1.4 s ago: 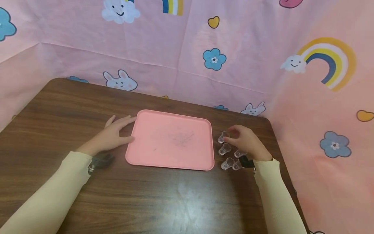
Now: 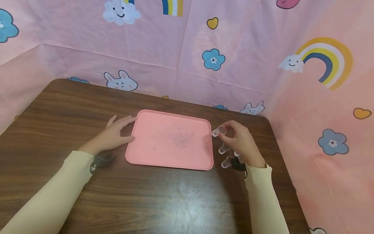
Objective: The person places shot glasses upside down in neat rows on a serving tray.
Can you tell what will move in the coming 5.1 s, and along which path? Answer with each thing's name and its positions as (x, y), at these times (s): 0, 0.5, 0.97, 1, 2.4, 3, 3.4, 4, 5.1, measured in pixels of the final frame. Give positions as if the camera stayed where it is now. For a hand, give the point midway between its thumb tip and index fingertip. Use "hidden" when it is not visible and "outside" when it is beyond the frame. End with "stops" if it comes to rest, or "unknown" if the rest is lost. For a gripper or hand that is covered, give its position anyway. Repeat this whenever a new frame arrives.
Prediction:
clear shot glass: (219, 131) (203, 130) (197, 130) (197, 131) (203, 133) (200, 138) (196, 139) stops
clear shot glass: (241, 140) (241, 140) (241, 140) (241, 140) (241, 140) (241, 140) (241, 140) (241, 140) (239, 131)
right hand: (214, 132) (199, 130) (191, 131) (190, 131) (193, 133) (192, 136) (229, 128) (236, 138) (235, 131)

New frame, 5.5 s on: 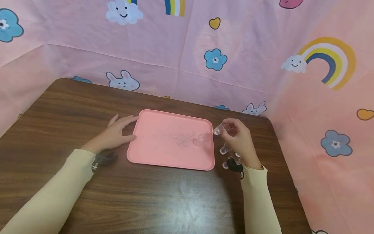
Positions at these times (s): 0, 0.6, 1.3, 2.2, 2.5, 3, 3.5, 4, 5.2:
clear shot glass: (220, 129) (205, 140) (203, 134) (202, 136) (204, 138) (206, 139) (201, 146) (198, 148) (197, 150)
right hand: (216, 127) (199, 138) (197, 133) (193, 139) (196, 140) (199, 140) (195, 147) (196, 146) (219, 146)

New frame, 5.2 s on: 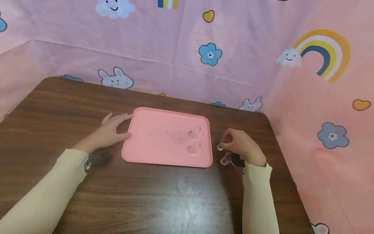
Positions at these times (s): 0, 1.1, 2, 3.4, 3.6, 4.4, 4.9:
clear shot glass: (223, 144) (220, 124) (216, 114) (199, 114) (197, 116) (193, 120) (193, 120)
right hand: (216, 143) (215, 121) (209, 110) (189, 116) (188, 117) (215, 121) (234, 143)

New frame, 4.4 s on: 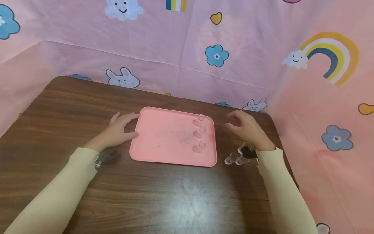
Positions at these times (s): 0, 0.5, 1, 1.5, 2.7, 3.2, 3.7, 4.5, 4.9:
clear shot glass: (243, 149) (244, 148) (244, 148) (244, 148) (232, 132) (202, 128) (178, 128) (180, 131) (171, 132)
right hand: (220, 122) (238, 143) (238, 147) (238, 147) (227, 131) (193, 125) (168, 124) (167, 131) (161, 135)

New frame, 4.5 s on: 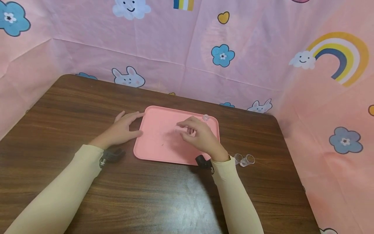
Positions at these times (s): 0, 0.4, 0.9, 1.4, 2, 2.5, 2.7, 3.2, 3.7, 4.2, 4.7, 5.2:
clear shot glass: (185, 130) (176, 131) (167, 140) (166, 141) stops
clear shot glass: (237, 159) (237, 159) (237, 159) (237, 159) (237, 159) (237, 159) (236, 160) (236, 159) (229, 148) (214, 129) (194, 123) (179, 120)
right hand: (173, 130) (166, 134) (160, 138) (159, 140) (195, 138) (231, 157) (230, 158) (230, 159) (222, 148) (208, 129) (189, 123) (170, 121)

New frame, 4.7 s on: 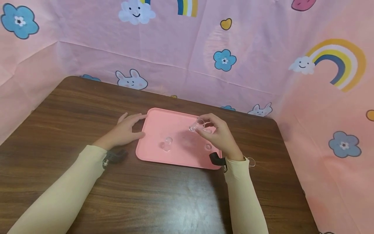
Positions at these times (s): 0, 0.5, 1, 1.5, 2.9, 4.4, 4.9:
clear shot glass: (196, 125) (181, 122) (182, 122) (180, 121) (173, 125) (170, 129) (170, 129)
right hand: (191, 126) (173, 123) (172, 124) (169, 121) (167, 123) (244, 153) (241, 161)

